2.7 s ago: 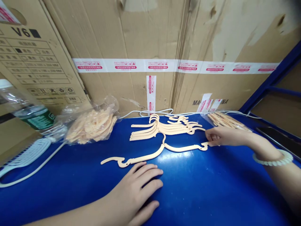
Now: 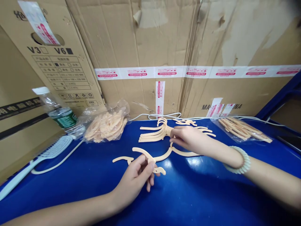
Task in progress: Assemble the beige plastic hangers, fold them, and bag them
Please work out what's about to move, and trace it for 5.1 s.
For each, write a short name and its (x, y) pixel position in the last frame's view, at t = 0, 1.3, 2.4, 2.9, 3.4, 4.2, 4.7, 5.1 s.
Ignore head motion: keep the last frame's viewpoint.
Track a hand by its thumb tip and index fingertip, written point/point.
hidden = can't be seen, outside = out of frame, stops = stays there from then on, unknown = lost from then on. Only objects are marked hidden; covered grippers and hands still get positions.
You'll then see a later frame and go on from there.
beige plastic hanger: (166, 134) (187, 148) (184, 170) (181, 161) (183, 134) (175, 155) (173, 153) (173, 152)
beige hanger end clip: (150, 159) (130, 150) (127, 155) (127, 155) (125, 156) (125, 169) (126, 163) (125, 163)
left hand: (157, 161)/(154, 170) (139, 158)/(136, 157) (140, 163)/(131, 165) (142, 163)/(132, 164) (146, 167)/(144, 172) (155, 208)/(168, 192) (155, 199)/(163, 185) (152, 196)/(161, 186)
right hand: (171, 139)/(173, 141) (199, 153)/(194, 151) (203, 169)/(192, 165) (197, 166)/(188, 164) (195, 153)/(192, 148) (193, 161)/(192, 163) (190, 159)/(188, 156) (190, 162)/(189, 157)

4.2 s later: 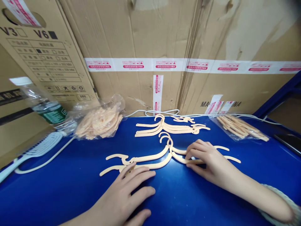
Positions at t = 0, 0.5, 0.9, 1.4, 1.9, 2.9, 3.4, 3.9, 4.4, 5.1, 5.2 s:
beige hanger end clip: (119, 168) (120, 162) (119, 164) (120, 165) (116, 167) stops
beige hanger end clip: hidden hidden hidden hidden hidden hidden (187, 119) (184, 118) (171, 115) (133, 171) (131, 170)
left hand: (148, 212)/(163, 195) (149, 201)/(158, 186) (146, 198)/(156, 188) (146, 196)/(155, 187) (146, 199)/(156, 188) (146, 201)/(154, 194) (145, 200)/(152, 195) unknown
right hand: (190, 160)/(189, 163) (187, 158)/(185, 155) (186, 161)/(186, 156) (188, 154)/(190, 155) (196, 147)/(198, 153) (199, 122)/(199, 123) (188, 119)/(188, 117) (189, 116)/(191, 117) (181, 113)/(181, 116) (152, 168)/(150, 161) (161, 149)/(159, 149)

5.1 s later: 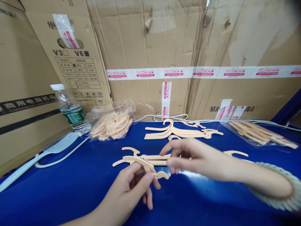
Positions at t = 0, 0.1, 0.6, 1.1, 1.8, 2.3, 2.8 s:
beige plastic hanger: (171, 132) (171, 132) (172, 131) (171, 117) (196, 139) (195, 150) (184, 148)
beige hanger end clip: (146, 166) (144, 163) (138, 156) (131, 154) (132, 150) (131, 150) (123, 149)
left hand: (157, 169)/(156, 178) (155, 167)/(151, 176) (148, 159)/(145, 169) (149, 157)/(142, 159) (146, 153)/(143, 158) (146, 155)/(143, 159) (142, 153)/(134, 157)
right hand: (166, 160)/(163, 157) (174, 143)/(172, 146) (185, 136)/(186, 137) (185, 126)/(188, 126) (201, 144)/(199, 142) (205, 149)/(198, 148) (204, 159)/(193, 153)

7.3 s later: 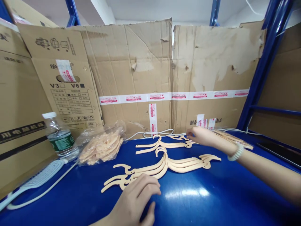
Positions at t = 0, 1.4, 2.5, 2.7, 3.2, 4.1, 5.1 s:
beige plastic hanger: (159, 146) (159, 146) (168, 129) (173, 132) (176, 149) (170, 160) (165, 172)
beige hanger end clip: (181, 136) (154, 157) (121, 148) (120, 151) (124, 155) (123, 161) (122, 188)
left hand: (150, 200)/(163, 197) (155, 191)/(157, 185) (131, 152)/(130, 155) (130, 152)/(128, 154) (133, 156)/(130, 159) (135, 163)/(128, 168) (158, 223)/outside
right hand: (187, 137)/(188, 138) (163, 156)/(167, 163) (178, 142)/(180, 142) (184, 148)/(181, 143) (190, 152)/(183, 150) (190, 160)/(179, 155) (187, 175)/(190, 181)

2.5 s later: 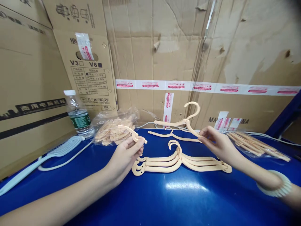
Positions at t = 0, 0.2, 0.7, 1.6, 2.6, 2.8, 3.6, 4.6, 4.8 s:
beige plastic hanger: (186, 121) (193, 126) (199, 145) (191, 155) (180, 166) (180, 170) (182, 160) stops
beige hanger end clip: (134, 134) (132, 137) (136, 142) (135, 147) (134, 173) (131, 174) (133, 162) stops
left hand: (148, 140)/(145, 142) (148, 139)/(143, 141) (150, 144)/(146, 146) (153, 152)/(144, 155) (176, 218)/(181, 222) (172, 207)/(178, 205) (173, 218)/(177, 180) (165, 202)/(179, 194) (164, 201)/(179, 194)
right hand: (198, 138)/(199, 138) (204, 145)/(200, 139) (214, 151)/(206, 147) (214, 160)/(203, 152) (205, 174)/(208, 180) (206, 173)/(209, 177) (212, 165)/(214, 167) (210, 143)/(210, 146) (210, 141)/(210, 146)

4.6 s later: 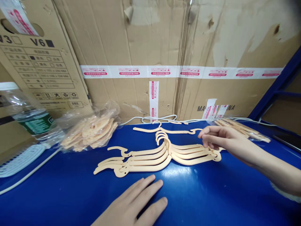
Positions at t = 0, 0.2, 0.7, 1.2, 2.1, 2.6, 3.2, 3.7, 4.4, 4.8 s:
beige plastic hanger: (159, 129) (159, 129) (159, 129) (159, 129) (159, 129) (159, 129) (159, 129) (158, 126) (190, 136) (196, 150)
beige hanger end clip: (178, 122) (178, 122) (178, 122) (176, 122) (176, 125) (156, 135) (133, 164) (119, 159) (110, 166) (117, 165)
left hand: (150, 215)/(166, 201) (149, 213)/(166, 201) (155, 222)/(165, 201) (155, 217)/(165, 201) outside/(169, 206) (144, 187)/(147, 165) (142, 173)/(140, 182) (134, 166)/(129, 174) (136, 166)/(134, 170) (136, 166)/(132, 171)
right hand: (200, 136)/(199, 139) (199, 135)/(199, 138) (192, 126)/(186, 124) (175, 126)/(176, 123) (173, 127)/(174, 124) (156, 127)/(156, 131) (166, 132)/(164, 131) (173, 126)/(172, 129) (202, 151)/(201, 146) (204, 153)/(198, 151)

